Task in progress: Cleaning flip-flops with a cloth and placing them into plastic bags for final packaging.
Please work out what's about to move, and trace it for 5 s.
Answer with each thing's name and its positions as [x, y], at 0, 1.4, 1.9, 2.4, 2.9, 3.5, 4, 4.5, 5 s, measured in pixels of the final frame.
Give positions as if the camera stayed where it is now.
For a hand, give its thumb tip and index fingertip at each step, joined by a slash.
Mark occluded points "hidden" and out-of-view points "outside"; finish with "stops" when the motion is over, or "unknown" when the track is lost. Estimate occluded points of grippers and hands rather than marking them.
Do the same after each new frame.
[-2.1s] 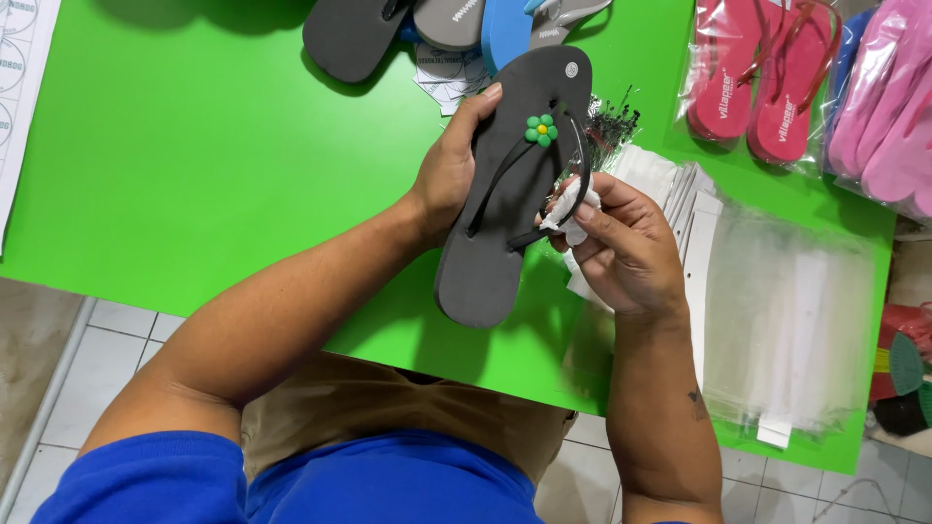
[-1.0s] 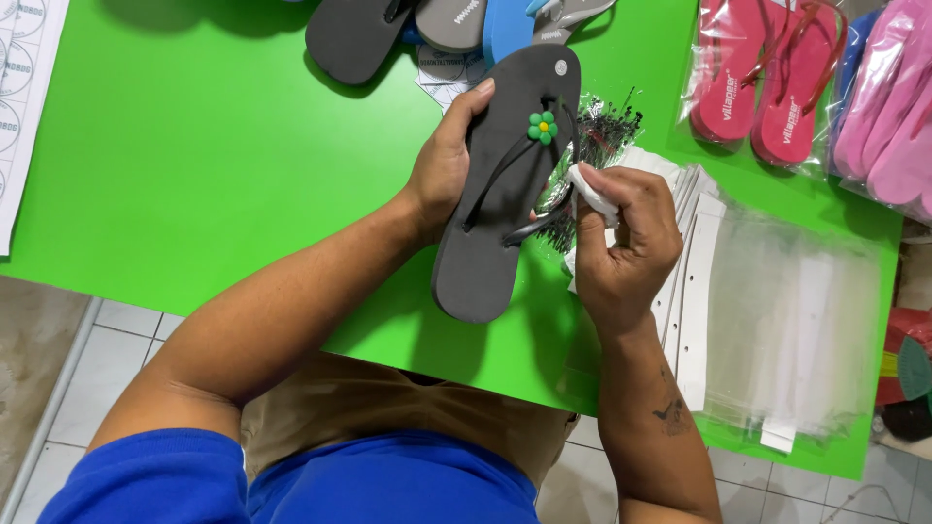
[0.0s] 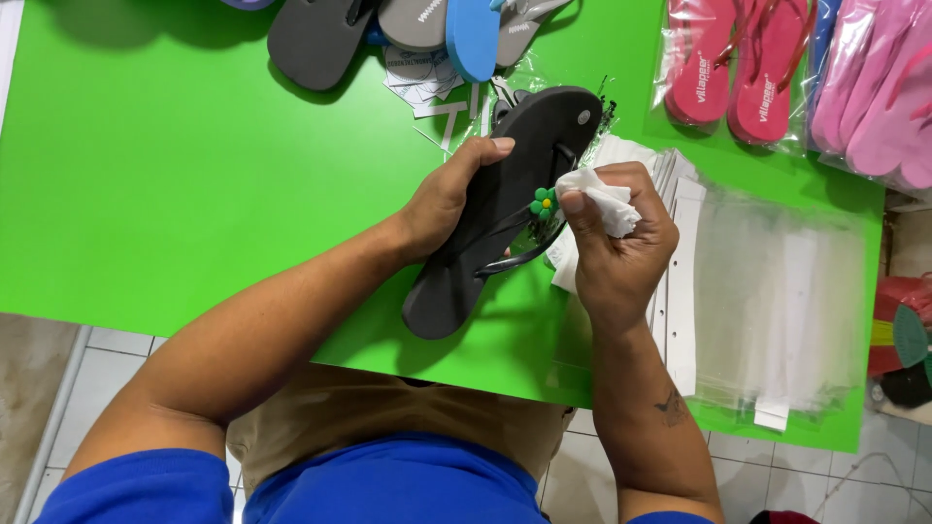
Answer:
black flip-flop with green flower: [499, 208] [486, 137] [482, 155] [509, 184] [490, 177] [504, 206] [494, 187] [517, 238] [517, 242]
white cleaning cloth: [601, 199] [550, 214] [589, 204] [575, 184] [519, 234] [603, 172] [588, 198] [644, 163] [628, 165]
left hand: [514, 146]/[539, 177] [496, 145]/[478, 64] [467, 130]/[475, 72] [503, 161]/[524, 103] [475, 113]/[505, 135] [470, 111]/[502, 108] [508, 132]/[537, 134] [554, 190]/[557, 194] [557, 201]/[557, 206]
right hand: [569, 185]/[578, 190] [537, 204]/[548, 184] [577, 201]/[591, 203] [573, 203]/[560, 164] [520, 234]/[507, 227] [600, 164]/[593, 153] [591, 189]/[586, 169] [625, 154]/[635, 154] [606, 152]/[628, 158]

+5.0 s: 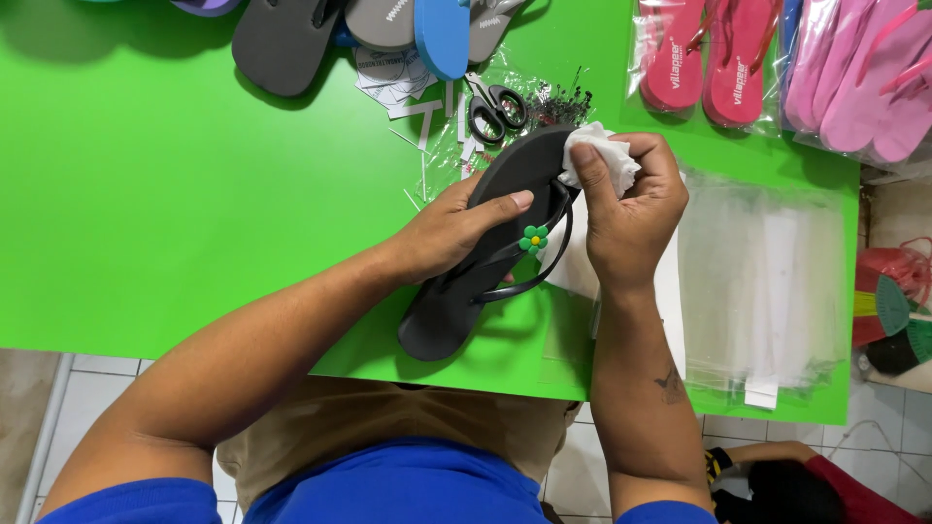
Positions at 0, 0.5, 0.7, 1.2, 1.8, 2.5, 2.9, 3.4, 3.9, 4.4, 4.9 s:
black flip-flop with green flower: [498, 240] [492, 219] [491, 220] [477, 212] [472, 206] [475, 186] [471, 166] [444, 138] [419, 116] [449, 120] [487, 183]
white cleaning cloth: [604, 157] [618, 155] [621, 154] [579, 158] [570, 169] [544, 187] [495, 196] [456, 238] [482, 248] [487, 224] [606, 162]
left hand: [535, 198]/[536, 201] [528, 161]/[526, 174] [526, 163]/[526, 172] [505, 145]/[527, 146] [487, 125]/[508, 148] [461, 111]/[497, 145] [446, 98]/[477, 127] [414, 70]/[448, 87] [393, 48]/[450, 82] [428, 108]/[438, 68] [504, 122]/[513, 159]
right hand: [581, 145]/[605, 149] [610, 135]/[621, 149] [611, 133]/[634, 143] [574, 153]/[557, 143] [554, 162]/[554, 146] [538, 172]/[537, 161] [487, 184]/[491, 186] [459, 231]/[444, 229] [486, 254]/[472, 236] [485, 229]/[476, 211] [599, 165]/[611, 154]

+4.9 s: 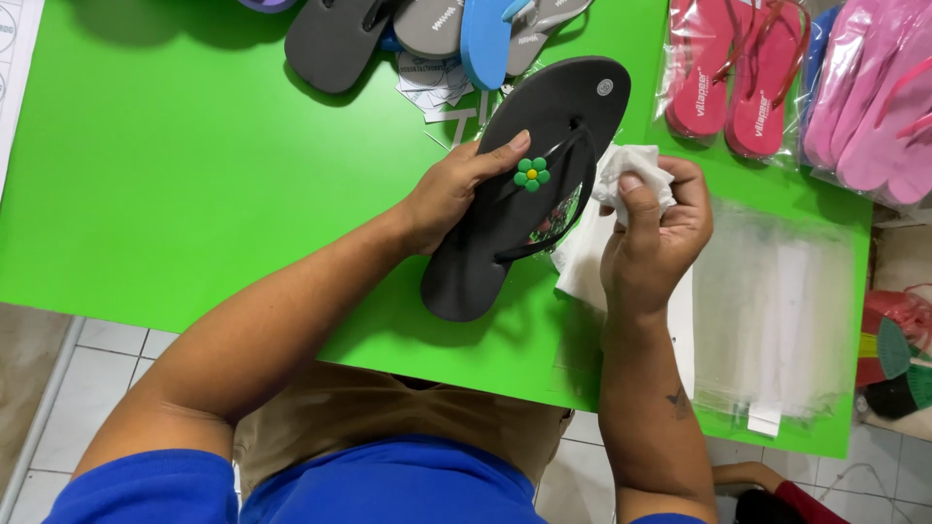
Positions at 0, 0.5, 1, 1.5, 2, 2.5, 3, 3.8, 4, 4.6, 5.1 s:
black flip-flop with green flower: [521, 189] [514, 186] [519, 205] [519, 218] [515, 245] [519, 240] [522, 220] [533, 207] [519, 178] [492, 132] [465, 115]
white cleaning cloth: [633, 179] [549, 209] [608, 185] [653, 173] [565, 221] [621, 180] [672, 171] [683, 194] [622, 201] [496, 237] [466, 244]
left hand: [544, 132]/[547, 169] [529, 131]/[532, 163] [553, 151]/[553, 187] [553, 190]/[544, 206] [560, 272]/[557, 239] [557, 282]/[558, 244] [557, 256]/[552, 223] [557, 167]/[583, 166] [499, 114]/[546, 150] [461, 76]/[532, 121] [431, 66]/[510, 79]
right hand: [628, 182]/[639, 172] [522, 209]/[553, 200] [577, 172]/[609, 180] [644, 154]/[667, 167] [533, 219]/[562, 210] [593, 170]/[628, 174] [665, 151]/[691, 166] [675, 182]/[698, 182] [604, 180]/[621, 180] [496, 230]/[490, 227] [463, 243]/[455, 227]

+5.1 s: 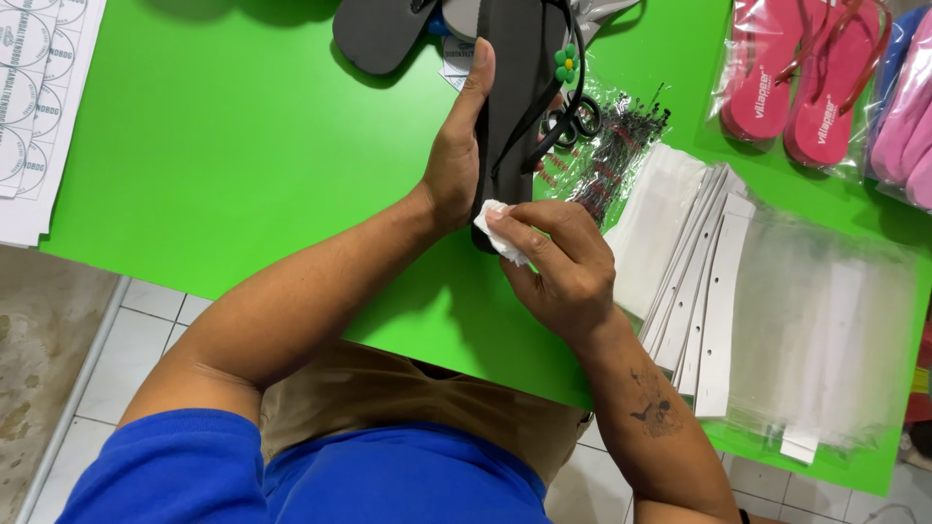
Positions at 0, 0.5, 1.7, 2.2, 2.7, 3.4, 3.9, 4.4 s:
black flip-flop with green flower: [513, 99] [498, 87] [544, 230] [540, 220] [534, 166] [509, 127] [513, 310] [507, 287]
white cleaning cloth: [502, 233] [542, 231] [720, 164] [687, 172] [596, 200] [586, 281] [589, 223] [646, 212]
left hand: [483, 46]/[563, 64] [457, 28]/[542, 60] [591, 184]/[598, 164] [584, 167]/[588, 154] [543, 97]/[543, 94] [501, 53]/[506, 43] [562, 288]/[556, 284] [560, 272]/[557, 266]
right hand: [499, 231]/[493, 214] [548, 229]/[536, 212] [714, 156]/[730, 135] [683, 168]/[692, 151] [587, 199]/[597, 178] [574, 285]/[570, 273] [590, 238]/[577, 223] [640, 225]/[631, 213]

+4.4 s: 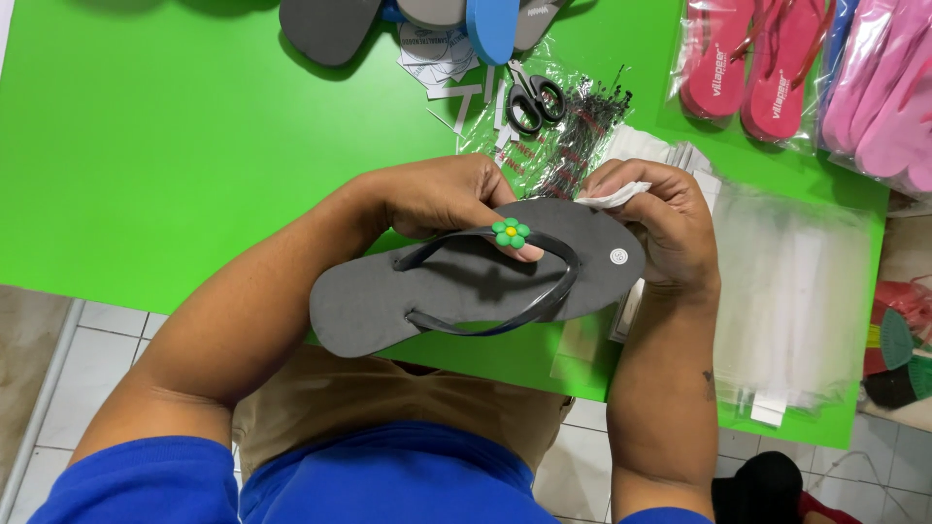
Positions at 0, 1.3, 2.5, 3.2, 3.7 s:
black flip-flop with green flower: [478, 279] [512, 171] [442, 60] [469, 34] [475, 215]
white cleaning cloth: [612, 195] [617, 151] [581, 200] [577, 175] [641, 191]
left hand: [529, 261]/[527, 255] [543, 112]/[533, 110] outside [420, 33]/[427, 21] outside/[494, 91]
right hand: [606, 208]/[597, 196] [604, 155]/[621, 131] [569, 211]/[571, 193] [575, 175]/[593, 165] [625, 194]/[640, 182]

